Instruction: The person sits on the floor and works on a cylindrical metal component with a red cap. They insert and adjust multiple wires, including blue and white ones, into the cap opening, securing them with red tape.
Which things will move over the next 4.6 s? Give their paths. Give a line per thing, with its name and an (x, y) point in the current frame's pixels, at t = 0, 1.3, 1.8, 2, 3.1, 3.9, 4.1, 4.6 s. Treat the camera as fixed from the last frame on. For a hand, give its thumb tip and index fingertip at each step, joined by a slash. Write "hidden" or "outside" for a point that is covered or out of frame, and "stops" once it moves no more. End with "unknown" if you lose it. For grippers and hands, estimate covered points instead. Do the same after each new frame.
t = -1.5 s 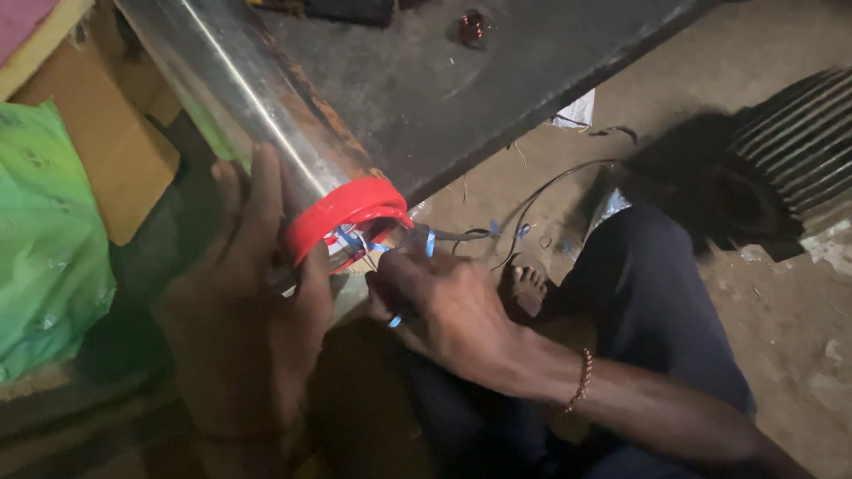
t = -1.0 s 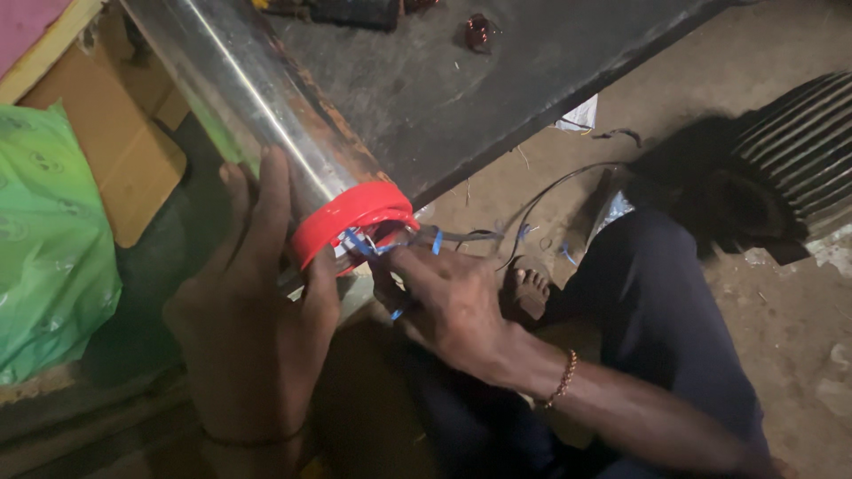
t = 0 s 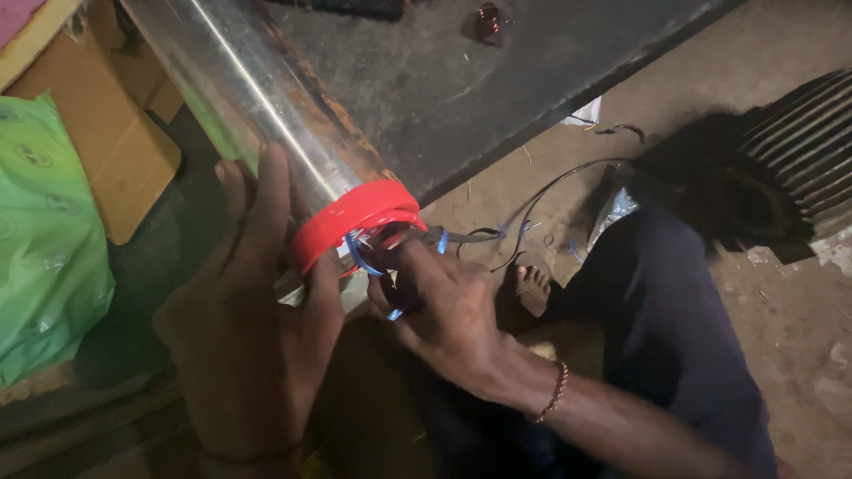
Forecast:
steel cylinder with red end ring: (262, 109) (270, 128) (271, 126) (270, 128) (234, 104) (221, 80) stops
blue plastic strip: (374, 270) hidden (417, 231) (427, 239) hidden (476, 139) (489, 137) (421, 212)
black cable with red taped end: (453, 237) (394, 222) (417, 254) (419, 253) (393, 204) (442, 232) stops
left hand: (329, 249)/(267, 145) (311, 238)/(232, 149) (312, 245)/(226, 149) (312, 256)/(225, 158) (321, 225)/(307, 163) (336, 217)/(301, 155) (270, 280)/(259, 243) (335, 263)/(271, 248)
right hand: (382, 297)/(384, 262) (382, 219)/(388, 161) (407, 273)/(423, 190) (445, 276)/(456, 217) (390, 212)/(397, 181) (490, 190)/(508, 162) (501, 190)/(520, 166) (386, 269)/(409, 233)

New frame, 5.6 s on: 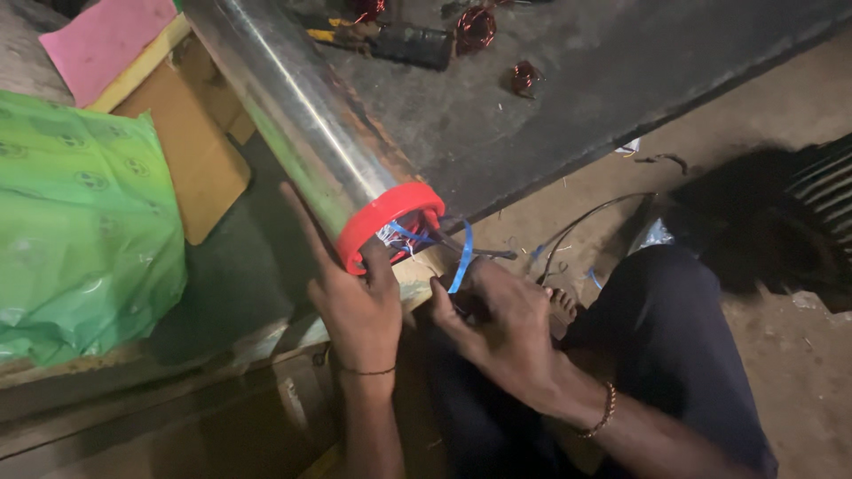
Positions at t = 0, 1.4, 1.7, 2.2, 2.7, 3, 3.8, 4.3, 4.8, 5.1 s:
blue plastic strip: (466, 250) (442, 246) (454, 167) (499, 253) (474, 230) (496, 242) (491, 264) (508, 233) (485, 231) (478, 230)
left hand: (363, 237)/(279, 187) (369, 240)/(277, 188) (371, 240)/(281, 191) (376, 236)/(284, 191) (376, 245)/(280, 191) (379, 245)/(281, 194) (371, 238)/(281, 190) stops
right hand: (435, 290)/(444, 270) (430, 262)/(424, 234) (421, 265)/(407, 234) (410, 264)/(404, 239) (400, 279)/(385, 241) (413, 291)/(419, 255) (413, 281)/(420, 225) (437, 268)/(434, 235) (426, 285)/(421, 249) (429, 276)/(416, 242)

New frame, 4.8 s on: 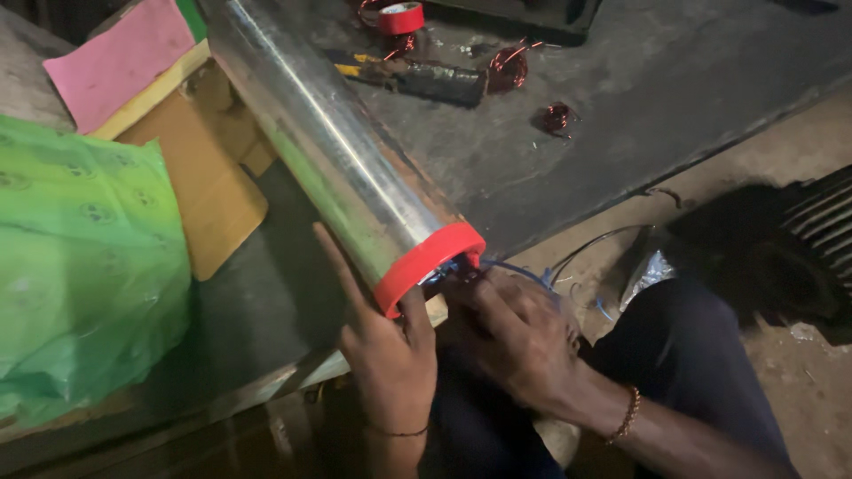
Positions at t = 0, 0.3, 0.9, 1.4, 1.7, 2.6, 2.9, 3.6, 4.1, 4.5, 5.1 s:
blue plastic strip: (519, 270) (522, 273) (512, 235) (506, 237) (502, 235) (513, 264) (531, 273) (529, 259) (549, 212) (542, 288) (542, 288)
short white string: hidden hidden hidden hidden hidden hidden hidden hidden hidden (478, 323) (477, 386)
left hand: (406, 279)/(313, 231) (404, 276)/(311, 229) (414, 292)/(311, 231) (407, 290)/(313, 224) (404, 283)/(320, 226) (406, 279)/(319, 229) (411, 275)/(319, 228) (409, 276)/(319, 227) (408, 275)/(320, 227) (419, 275)/(325, 228) (469, 403)/(471, 397)
right hand: (455, 326)/(454, 289) (464, 318)/(457, 283) (466, 305)/(432, 257) (475, 303)/(424, 258) (480, 306)/(433, 260) (471, 339)/(461, 291) (456, 331)/(458, 280) (492, 345)/(484, 294) (469, 322)/(470, 281) (555, 378)/(529, 341) (534, 420)/(540, 396)

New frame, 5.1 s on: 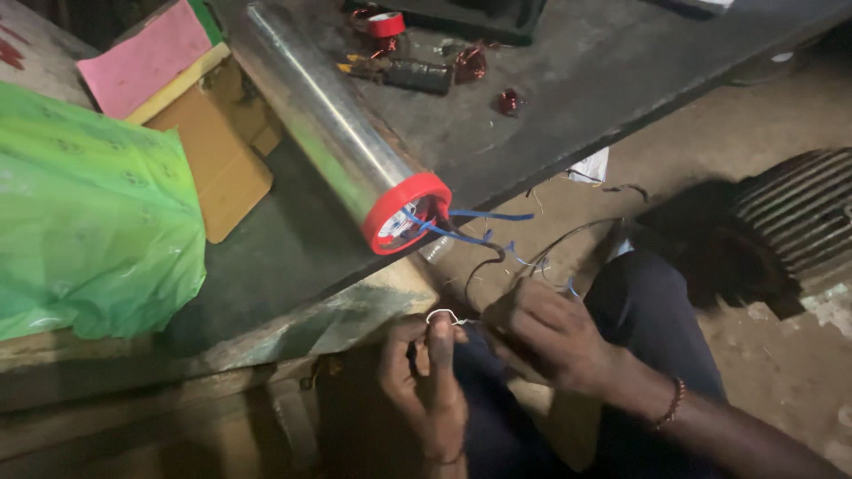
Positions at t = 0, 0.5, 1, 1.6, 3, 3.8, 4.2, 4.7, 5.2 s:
short white string: (446, 314) (448, 301) (442, 292) (475, 257) (450, 259) (436, 258) (441, 254) (435, 258) (427, 258)
left hand: (439, 325)/(442, 324) (429, 298)/(438, 301) (421, 276)/(414, 278) (393, 233)/(319, 167) (389, 228)/(314, 178) (388, 230)/(314, 176) (387, 230)/(316, 182) stops
right hand: (493, 343)/(496, 319) (479, 326)/(485, 303) (479, 307)/(480, 293) (454, 256)/(456, 238) (423, 251)/(426, 228) (416, 244)/(426, 236) (422, 245)/(429, 232) (431, 262)/(429, 237) (425, 270)/(421, 246)

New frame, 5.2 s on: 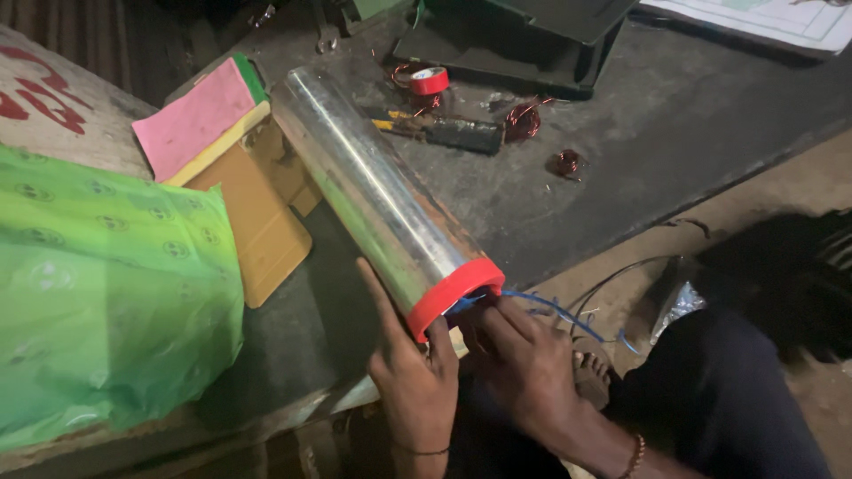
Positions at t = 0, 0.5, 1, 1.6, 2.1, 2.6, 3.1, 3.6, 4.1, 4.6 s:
blue plastic strip: (549, 306) (549, 306) (549, 306) (524, 300) (561, 360) (491, 315) (517, 335) (567, 323) (562, 336) (529, 332)
black cable with red taped end: hidden hidden (506, 308) (509, 308) (510, 308) (521, 323) (483, 286) (509, 283) (505, 289) (477, 288)
left hand: (433, 308)/(357, 265) (434, 315)/(356, 271) (430, 309)/(354, 264) (427, 311)/(352, 264) (429, 311)/(353, 265) (433, 314)/(353, 265) (431, 314)/(355, 262) (438, 312)/(364, 266) (439, 309)/(366, 255) (432, 313)/(370, 248)
right hand: (473, 346)/(469, 321) (470, 341)/(474, 325) (542, 339)/(565, 315) (546, 304)/(539, 283) (536, 331)/(527, 314) (566, 336)/(561, 317) (443, 309)/(507, 266) (503, 291)/(532, 259) (516, 304)/(543, 309) (480, 320)/(485, 286)

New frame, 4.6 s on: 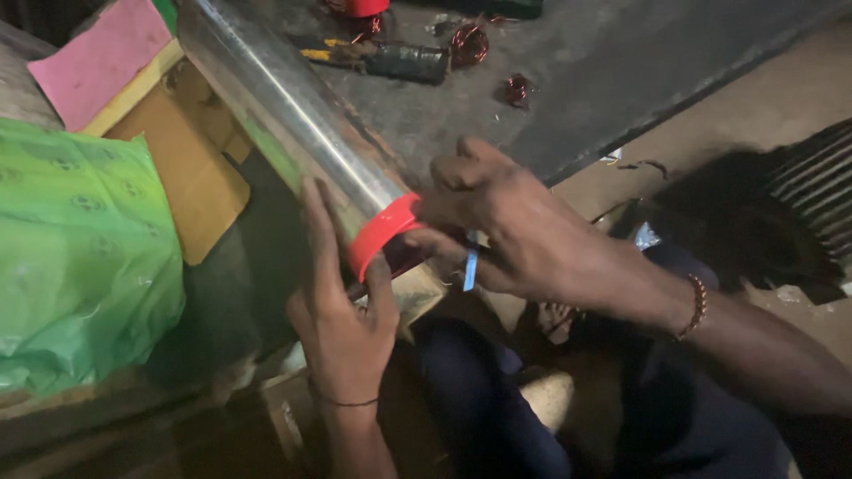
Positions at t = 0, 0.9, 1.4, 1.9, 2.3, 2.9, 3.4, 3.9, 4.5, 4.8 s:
steel cylinder with red end ring: (286, 109) (285, 123) (273, 129) (296, 122) (299, 117) (296, 107) (294, 109) (301, 124) stops
blue plastic strip: (471, 263) (503, 245) (465, 250) (411, 220) (456, 225) (525, 233) (471, 273) (439, 222) (470, 297) hidden
black cable with red taped end: (419, 224) (432, 239) (420, 208) (439, 206) (447, 211) (461, 217) (461, 222) (472, 227) (458, 230) (469, 261)
left hand: (374, 252)/(296, 184) (366, 263)/(293, 195) (372, 254)/(299, 195) (381, 242)/(315, 171) (384, 240)/(319, 167) (378, 245)/(314, 170) (378, 241)/(314, 168) stops
right hand: (422, 254)/(427, 221) (442, 242)/(486, 245) (438, 225)/(429, 193) (418, 231)/(447, 144) (417, 218)/(413, 149) (528, 252)/(513, 218) (517, 295)/(480, 247) (506, 265)/(478, 249) (491, 266)/(479, 261) (503, 267)/(491, 261)

